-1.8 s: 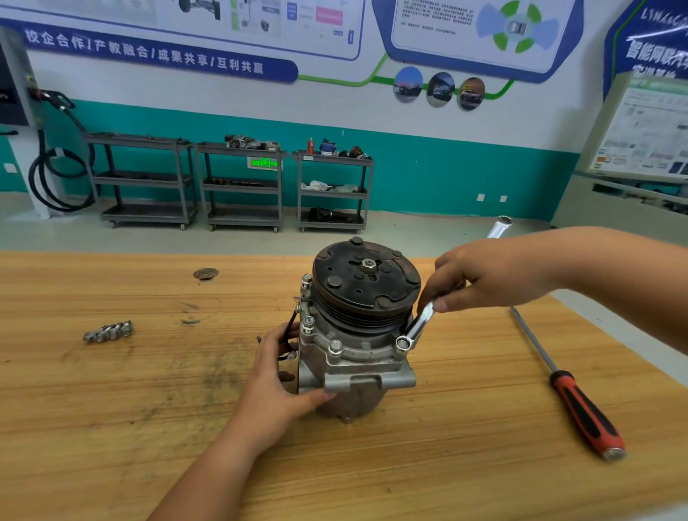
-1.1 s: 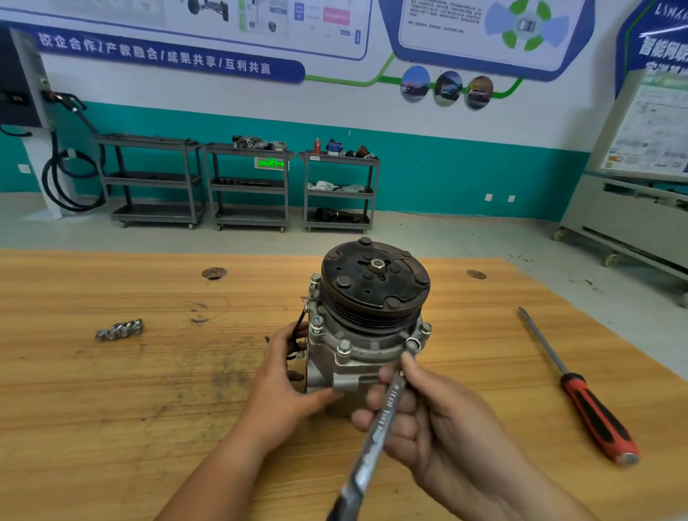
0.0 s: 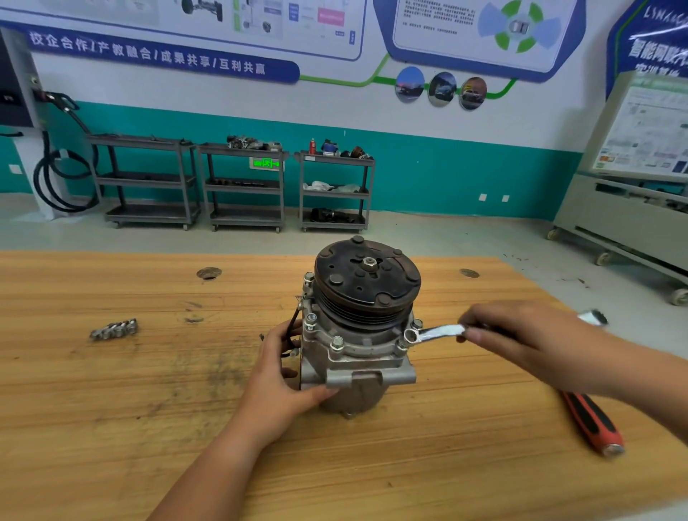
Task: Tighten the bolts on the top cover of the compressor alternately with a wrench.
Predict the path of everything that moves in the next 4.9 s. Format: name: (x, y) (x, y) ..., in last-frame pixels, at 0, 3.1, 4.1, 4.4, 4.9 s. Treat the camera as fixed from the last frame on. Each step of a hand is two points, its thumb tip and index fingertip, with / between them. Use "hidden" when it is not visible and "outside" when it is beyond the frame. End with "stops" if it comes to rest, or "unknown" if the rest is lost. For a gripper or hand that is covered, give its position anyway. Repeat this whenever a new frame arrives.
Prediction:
silver offset ring wrench: (507, 327) (449, 437) (480, 284) (463, 268) (523, 407)
left hand: (338, 389)/(305, 319) (356, 403)/(293, 314) (353, 392)/(301, 306) (354, 388)/(301, 291) (356, 368)/(306, 278)
right hand: (471, 335)/(454, 339) (430, 372)/(419, 399) (431, 306)/(464, 311) (422, 303)/(445, 298) (429, 342)/(460, 361)

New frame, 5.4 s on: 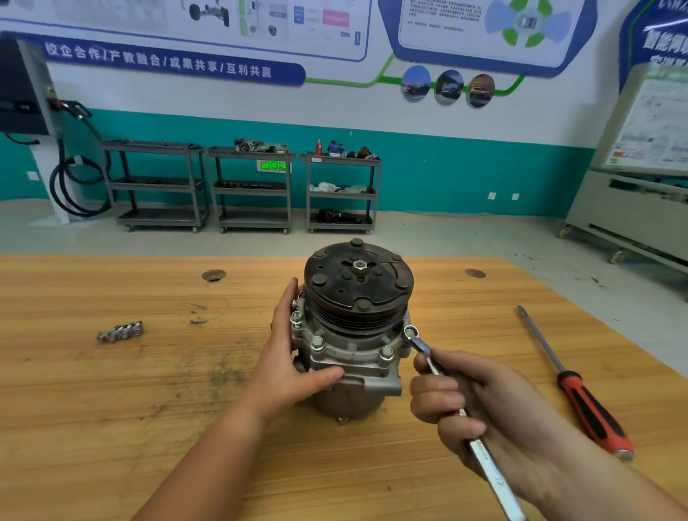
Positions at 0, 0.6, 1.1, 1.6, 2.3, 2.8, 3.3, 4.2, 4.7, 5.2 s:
silver offset ring wrench: (469, 432) (447, 429) (498, 455) (507, 341) (355, 432) (353, 430) (350, 428) (482, 316) (445, 358) (379, 432)
left hand: (351, 376)/(300, 275) (353, 376)/(285, 270) (404, 368)/(289, 296) (363, 370)/(309, 294) (357, 366)/(300, 302) unknown
right hand: (438, 366)/(425, 359) (415, 346)/(397, 341) (466, 417)/(426, 421) (454, 344)/(417, 342) (370, 357)/(350, 377) unknown

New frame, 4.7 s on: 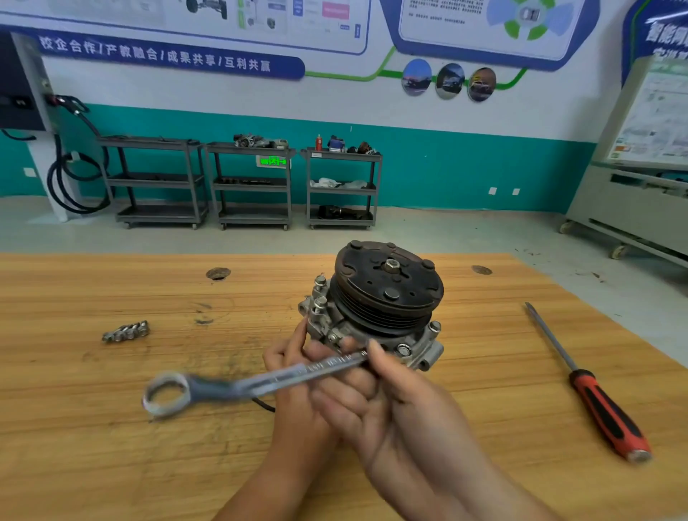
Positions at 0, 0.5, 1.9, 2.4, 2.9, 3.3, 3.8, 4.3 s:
silver offset ring wrench: (470, 362) (412, 444) hidden (377, 451) (515, 334) (529, 398) (494, 418) (451, 443)

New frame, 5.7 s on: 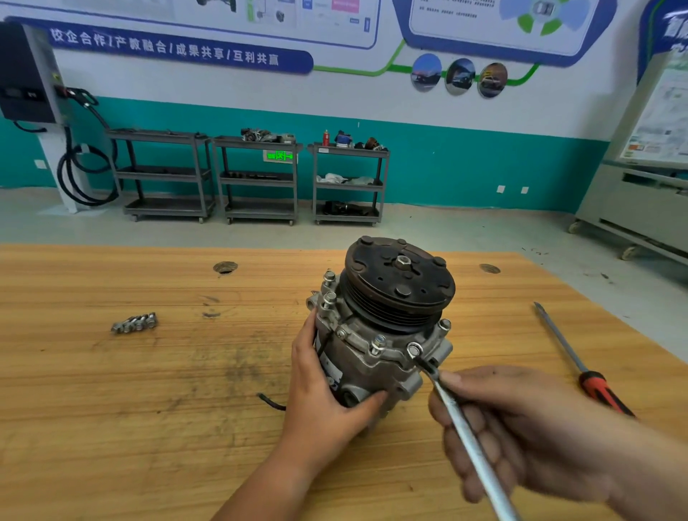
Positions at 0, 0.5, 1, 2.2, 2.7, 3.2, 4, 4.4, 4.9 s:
silver offset ring wrench: (470, 443) (490, 449) (507, 454) (515, 430) (514, 445) (513, 459) (531, 360) (477, 381) (361, 427)

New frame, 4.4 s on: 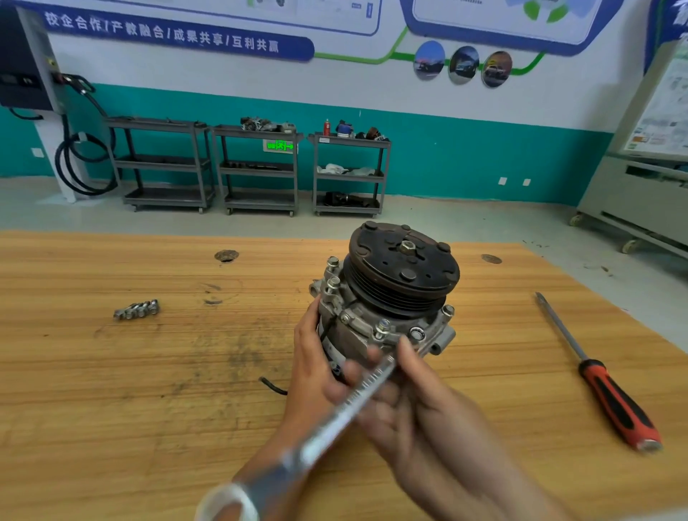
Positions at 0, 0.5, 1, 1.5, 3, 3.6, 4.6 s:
silver offset ring wrench: (483, 364) (368, 406) (556, 331) (503, 288) (464, 489) (516, 306) (296, 319)

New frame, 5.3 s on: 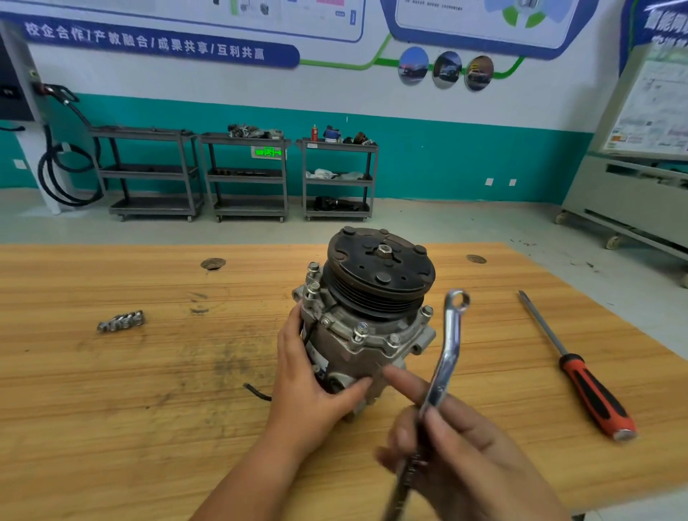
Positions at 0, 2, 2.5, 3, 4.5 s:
silver offset ring wrench: (425, 419) hidden (273, 358) (445, 411) (461, 409)

